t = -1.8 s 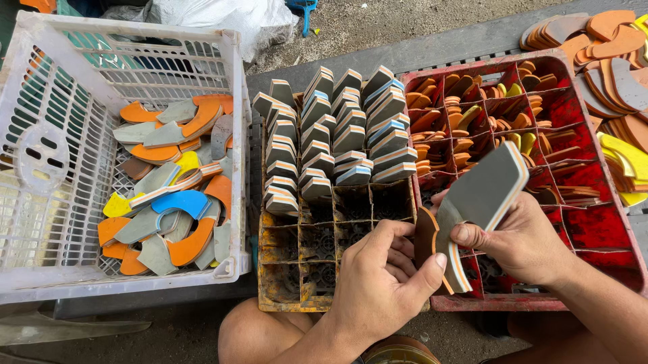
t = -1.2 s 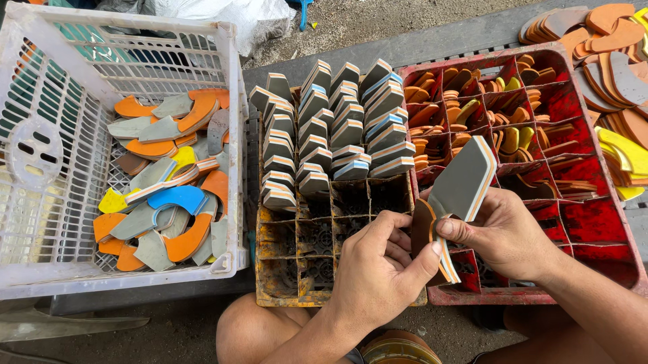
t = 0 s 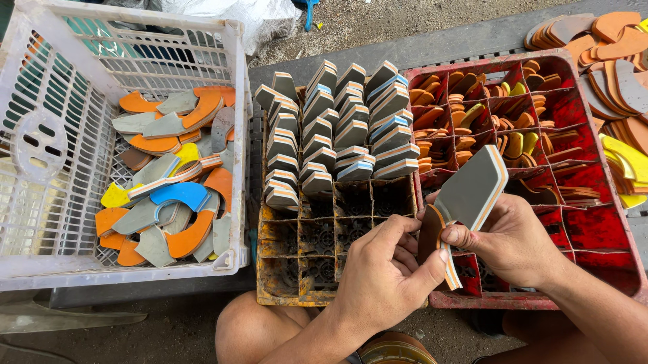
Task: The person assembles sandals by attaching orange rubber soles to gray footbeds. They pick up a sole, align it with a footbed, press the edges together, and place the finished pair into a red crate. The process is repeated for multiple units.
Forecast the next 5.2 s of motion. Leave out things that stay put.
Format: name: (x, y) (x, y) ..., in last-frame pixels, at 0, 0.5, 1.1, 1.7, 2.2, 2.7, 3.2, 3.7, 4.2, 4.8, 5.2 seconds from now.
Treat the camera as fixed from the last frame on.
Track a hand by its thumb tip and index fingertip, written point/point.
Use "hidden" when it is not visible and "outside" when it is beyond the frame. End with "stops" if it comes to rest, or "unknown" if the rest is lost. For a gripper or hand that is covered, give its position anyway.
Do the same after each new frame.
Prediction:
gray layered foam footbed: (466, 203) (467, 210) (466, 211) (466, 211) (466, 210) (468, 214) (470, 217) (511, 208) (485, 192) (457, 192) (453, 195)
curved orange-brown rubber sole: (430, 234) (431, 236) (431, 237) (431, 236) (432, 236) (432, 238) (432, 239) (456, 245) (439, 243) hidden hidden
left hand: (447, 253)/(430, 231) (445, 255)/(427, 224) (444, 255)/(428, 220) (444, 256)/(429, 223) (445, 257)/(429, 221) (444, 260)/(430, 218) (446, 256)/(430, 227) (454, 273)/(427, 237) (468, 281)/(448, 260) (467, 279)/(456, 234) (472, 280)/(455, 232)
right hand: (448, 230)/(435, 208) (445, 236)/(435, 215) (445, 238)/(434, 218) (445, 238)/(433, 216) (446, 236)/(435, 215) (446, 237)/(435, 210) (446, 238)/(439, 208) (479, 237)/(458, 196) (482, 223)/(455, 208) (477, 228)/(477, 216) (469, 230)/(472, 224)

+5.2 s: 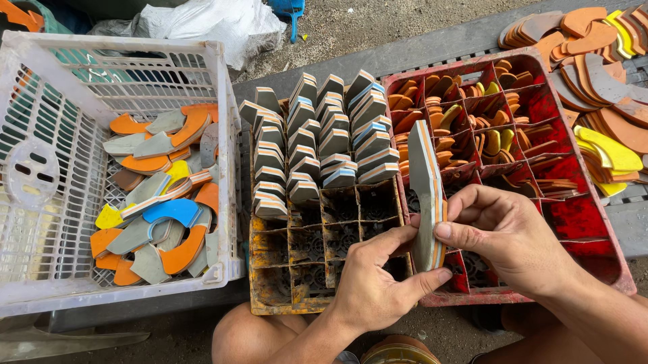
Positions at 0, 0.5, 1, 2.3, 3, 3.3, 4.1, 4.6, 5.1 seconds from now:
gray layered foam footbed: (426, 194) (425, 192) (451, 196) (438, 206) (446, 212) (447, 209) (444, 243) (297, 197) (318, 202)
curved orange-brown rubber sole: hidden hidden hidden (428, 241) (423, 235) (421, 234) (434, 295) hidden hidden
left hand: (446, 275)/(430, 230) (436, 273)/(436, 229) (421, 289)/(451, 262) (432, 251)/(445, 255) (434, 258)/(439, 248) (431, 257)/(437, 252) (427, 286)/(453, 314) (322, 224)/(335, 198) (344, 231)/(354, 205)
right hand: (445, 227)/(448, 221) (448, 215)/(445, 214) (438, 233)/(422, 233) (428, 230)/(418, 221) (426, 233)/(416, 206) (426, 233)/(418, 209) (454, 265)/(432, 256) (510, 157)/(519, 157) (536, 189)/(534, 178)

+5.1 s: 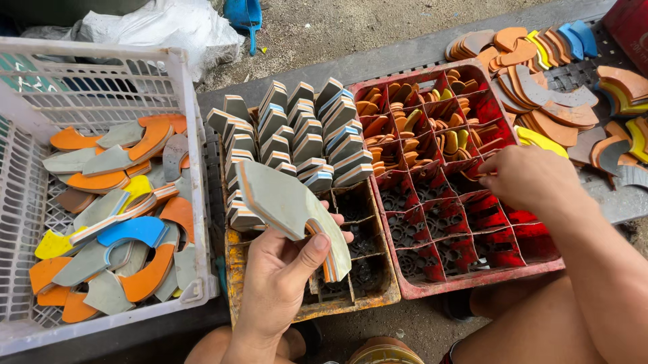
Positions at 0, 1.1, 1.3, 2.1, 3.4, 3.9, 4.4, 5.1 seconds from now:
gray layered foam footbed: (294, 210) (314, 203) (323, 206) (332, 211) (376, 211) (384, 207) stops
curved orange-brown rubber sole: hidden hidden hidden (471, 163) (401, 242) (400, 254) stops
left hand: (323, 237)/(329, 210) (338, 230)/(340, 206) (346, 232)/(348, 209) (352, 236)/(353, 213) (378, 238)/(381, 221) (382, 242)/(385, 224) (383, 245)/(384, 224) (385, 246)/(386, 225)
right hand: (486, 183)/(484, 173) (492, 184)/(479, 175) (492, 182)/(477, 172) (498, 152)/(502, 147) (394, 233)/(385, 216) (392, 234)/(388, 224) stops

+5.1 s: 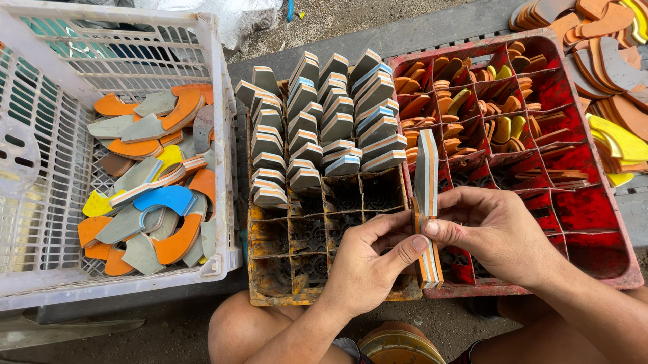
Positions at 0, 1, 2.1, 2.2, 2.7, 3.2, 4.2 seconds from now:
gray layered foam footbed: (426, 198) (435, 197) (438, 213) (439, 215) (440, 218) (456, 227) (455, 211)
curved orange-brown rubber sole: (417, 231) (421, 235) (423, 242) (423, 242) (423, 242) (429, 277) (427, 242)
curved orange-brown rubber sole: (436, 251) (437, 248) (444, 260) (444, 260) (442, 261) (452, 272) (454, 260)
left hand: (423, 241)/(425, 216) (425, 259)/(423, 205) (436, 267)/(420, 230) (438, 267)/(420, 230) (436, 268)/(419, 226) (402, 234)/(443, 245) (386, 220)/(439, 231)
right hand: (432, 226)/(426, 215) (434, 225)/(431, 205) (431, 242)/(418, 217) (431, 245)/(418, 222) (433, 246)/(425, 224) (475, 248)/(437, 233) (507, 193)/(437, 196)

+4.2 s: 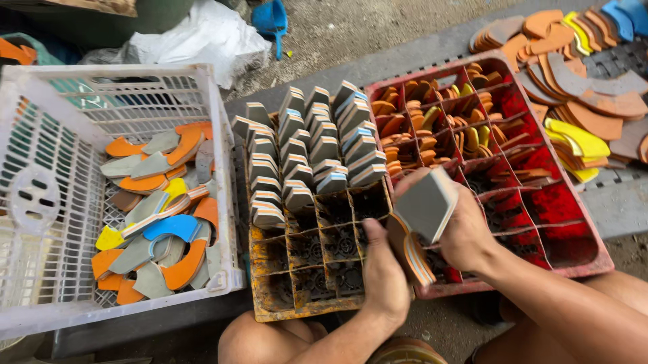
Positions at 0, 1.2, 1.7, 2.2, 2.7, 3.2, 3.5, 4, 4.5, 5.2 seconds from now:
gray layered foam footbed: (422, 215) (414, 178) (413, 177) (414, 178) (414, 176) (404, 181) (403, 188) (417, 166) (415, 169) (408, 175)
curved orange-brown rubber sole: (401, 246) (407, 216) (407, 215) (413, 218) (415, 219) (415, 223) (413, 226) (417, 218) (412, 218) (408, 218)
curved orange-brown rubber sole: (425, 260) (428, 222) (427, 222) (434, 223) (435, 223) hidden hidden hidden hidden hidden
left hand: (365, 229)/(414, 236) (426, 257)/(412, 221) (422, 252)/(401, 201) (430, 258)/(408, 204) (432, 267)/(407, 205) (412, 244)/(404, 229) (414, 241)/(405, 228) (423, 251)/(392, 209) (414, 247)/(389, 205) (409, 243)/(390, 212)
right hand: (453, 194)/(405, 204) (424, 197)/(406, 193) (423, 200)/(407, 197) (429, 202)/(408, 197) (432, 198)/(409, 193) (418, 212)/(404, 201) (416, 213)/(405, 203) (425, 197)/(412, 193) (420, 201)/(409, 194) (412, 206)/(403, 200)

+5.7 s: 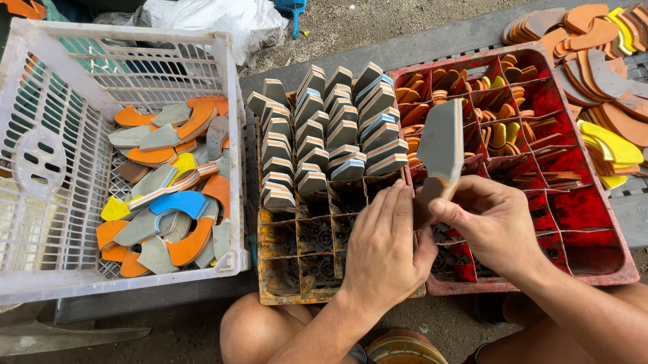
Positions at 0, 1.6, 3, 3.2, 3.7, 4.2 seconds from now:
gray layered foam footbed: (440, 162) (392, 213) (181, 182) stops
curved orange-brown rubber sole: (428, 199) (346, 222) (174, 198) stops
gray layered foam footbed: (278, 202) (278, 202) (278, 202) (278, 202) (280, 198) (356, 235)
left hand: (424, 229)/(404, 187) (336, 204)/(362, 233) (303, 209)/(260, 208) (307, 201)/(262, 207) (319, 197)/(286, 181) (345, 203)/(365, 194)
right hand: (435, 204)/(431, 190) (424, 218)/(424, 180) (519, 171)/(526, 170) (524, 164)/(531, 162) (573, 166)/(576, 152) (563, 162)/(580, 156)

